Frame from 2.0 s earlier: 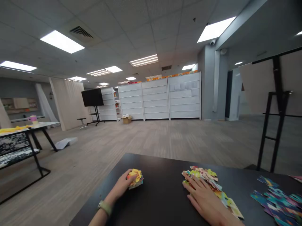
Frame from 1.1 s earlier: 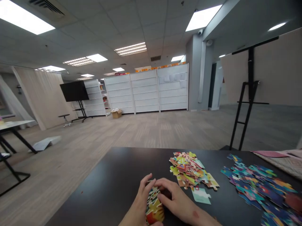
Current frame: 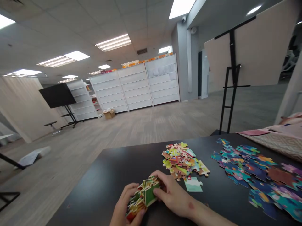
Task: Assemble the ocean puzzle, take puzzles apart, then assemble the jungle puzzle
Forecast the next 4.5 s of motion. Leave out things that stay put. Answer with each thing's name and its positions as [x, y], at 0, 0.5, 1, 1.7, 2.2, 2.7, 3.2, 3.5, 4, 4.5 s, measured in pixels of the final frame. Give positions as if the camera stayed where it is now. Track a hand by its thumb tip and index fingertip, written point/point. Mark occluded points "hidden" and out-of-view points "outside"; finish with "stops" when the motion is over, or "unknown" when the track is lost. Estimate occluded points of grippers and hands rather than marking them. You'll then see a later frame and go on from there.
stack of jungle puzzle pieces: [142, 199] [145, 209] [140, 201] [143, 201] [142, 201] [142, 206] [141, 202] [141, 201] [139, 198] [144, 204]
left hand: [143, 207]/[141, 193] [144, 206]/[144, 184] [147, 213]/[138, 178] [147, 215]/[142, 196] [146, 216]/[141, 190] [144, 215]/[141, 193] [145, 214]/[141, 183] [146, 214]/[141, 183] [143, 208]/[138, 184] [146, 213]/[140, 187]
right hand: [155, 188]/[152, 180] [149, 211]/[141, 186] [151, 198]/[143, 193] [157, 198]/[153, 188] [157, 196]/[149, 187] [162, 166]/[161, 161] [152, 197]/[144, 188] [151, 198]/[150, 201] [156, 190]/[151, 182] [158, 176]/[153, 170]

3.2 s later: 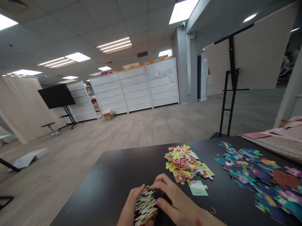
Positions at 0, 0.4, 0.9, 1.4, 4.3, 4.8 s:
stack of jungle puzzle pieces: [145, 207] [145, 206] [143, 203] [149, 209] hidden [131, 191]
left hand: [150, 219]/[145, 187] [150, 220]/[144, 187] [147, 213]/[142, 187] [150, 218]/[144, 191] unknown
right hand: [158, 201]/[148, 192] [156, 203]/[155, 206] [160, 194]/[155, 185] [162, 179]/[157, 173] [159, 208]/[153, 169] [177, 170]/[171, 162]

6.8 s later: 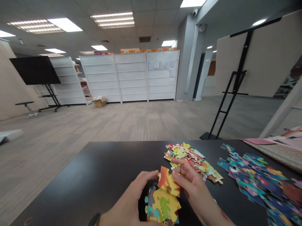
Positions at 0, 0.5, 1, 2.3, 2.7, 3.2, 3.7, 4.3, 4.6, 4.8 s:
red and yellow striped puzzle piece: [168, 181] [168, 169] [161, 167] [141, 168] stops
yellow puzzle piece with green patch: [166, 205] [146, 182] [135, 192] [134, 204] [134, 204] [135, 203] [130, 221] stops
teal, gray and yellow puzzle piece: hidden [158, 197] [158, 197] [122, 160] [119, 163] [116, 167] stops
yellow puzzle piece with gray and teal edge: hidden hidden hidden [161, 186] [167, 187] [191, 209] [194, 217] stops
orange spotted puzzle piece: hidden hidden hidden [159, 204] [159, 204] [159, 204] [161, 191] [161, 181] [157, 187] [151, 185]
left hand: outside/[158, 173] [140, 168]/[141, 160] [136, 201]/[139, 184] [121, 162]/[120, 161] [133, 177]/[136, 167] [130, 198]/[129, 182] [138, 208]/[138, 201] [154, 199]/[156, 171] [150, 190]/[152, 168] [149, 185]/[151, 170]
right hand: [172, 169]/[172, 162] [171, 167]/[170, 162] [165, 167]/[162, 161] [163, 180]/[166, 176] [168, 170]/[168, 168] [167, 174]/[164, 174] [169, 186]/[165, 178] [166, 179]/[164, 174] [163, 183]/[160, 176] [162, 199]/[159, 177]

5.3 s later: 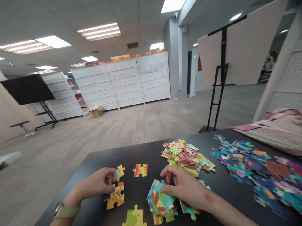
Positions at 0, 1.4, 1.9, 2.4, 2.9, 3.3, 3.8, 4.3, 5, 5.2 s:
yellow puzzle piece with gray and teal edge: [190, 210] [190, 210] [196, 215] outside outside outside outside outside [155, 171] [147, 170]
orange spotted puzzle piece: [115, 196] hidden [104, 200] stops
teal puzzle piece with brown stripes: [162, 200] [133, 186] outside outside outside outside outside outside outside outside
left hand: [116, 188]/[112, 183] [138, 174]/[131, 174] outside outside/[102, 217] outside outside outside outside outside/[109, 207] [101, 224]/[107, 206]
right hand: [164, 189]/[162, 181] [169, 157]/[172, 171] [191, 199]/[181, 183] [199, 204]/[192, 194] outside outside outside outside [154, 184]/[152, 177] [144, 182]/[143, 177]

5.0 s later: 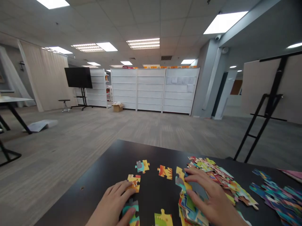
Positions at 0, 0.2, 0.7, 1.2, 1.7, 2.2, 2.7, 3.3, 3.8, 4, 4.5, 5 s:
teal, gray and yellow puzzle piece: [142, 166] [142, 166] [142, 166] [143, 166] [143, 174] [147, 193] [146, 193] [150, 193] [149, 194] [147, 192] [150, 195] [156, 195]
yellow puzzle piece with gray and teal edge: [182, 180] [175, 176] [162, 200] stops
left hand: [134, 208]/[139, 193] [132, 204]/[137, 191] [133, 203]/[137, 190] [139, 173]/[144, 161] [144, 180]/[147, 164] [145, 196]/[149, 187] [141, 208]/[153, 195] [144, 199]/[154, 198] [141, 201]/[152, 199] [144, 204]/[153, 199] [147, 206]/[158, 194] [150, 203]/[161, 200]
right hand: [189, 189]/[185, 183] [181, 183]/[178, 179] [180, 177]/[177, 178] [196, 222]/[187, 185] [199, 215]/[190, 192] [200, 208]/[191, 191] [199, 223]/[188, 197] [201, 222]/[187, 199] outside/[191, 195] outside/[192, 198] [200, 221]/[191, 195] [200, 218]/[189, 196]

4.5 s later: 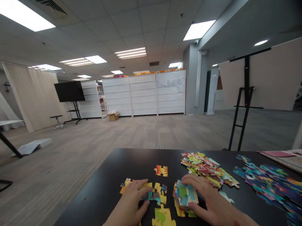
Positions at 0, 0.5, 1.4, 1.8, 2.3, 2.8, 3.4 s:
yellow puzzle piece with green patch: [163, 217] [163, 217] [163, 217] [166, 224] [166, 224] [166, 225] outside
teal, gray and yellow puzzle piece: [149, 193] [154, 192] [147, 188] [140, 190] stops
yellow puzzle piece with gray and teal edge: [160, 193] [160, 193] [154, 187] stops
left hand: [146, 202]/[155, 190] [147, 199]/[157, 194] [148, 205]/[151, 193] outside/[166, 221] outside/[166, 223] outside/[166, 222] outside
right hand: [189, 204]/[181, 185] [189, 202]/[180, 186] [191, 196]/[184, 182] [191, 205]/[182, 182] [190, 198]/[183, 179] [189, 191]/[186, 184] outside/[220, 219]

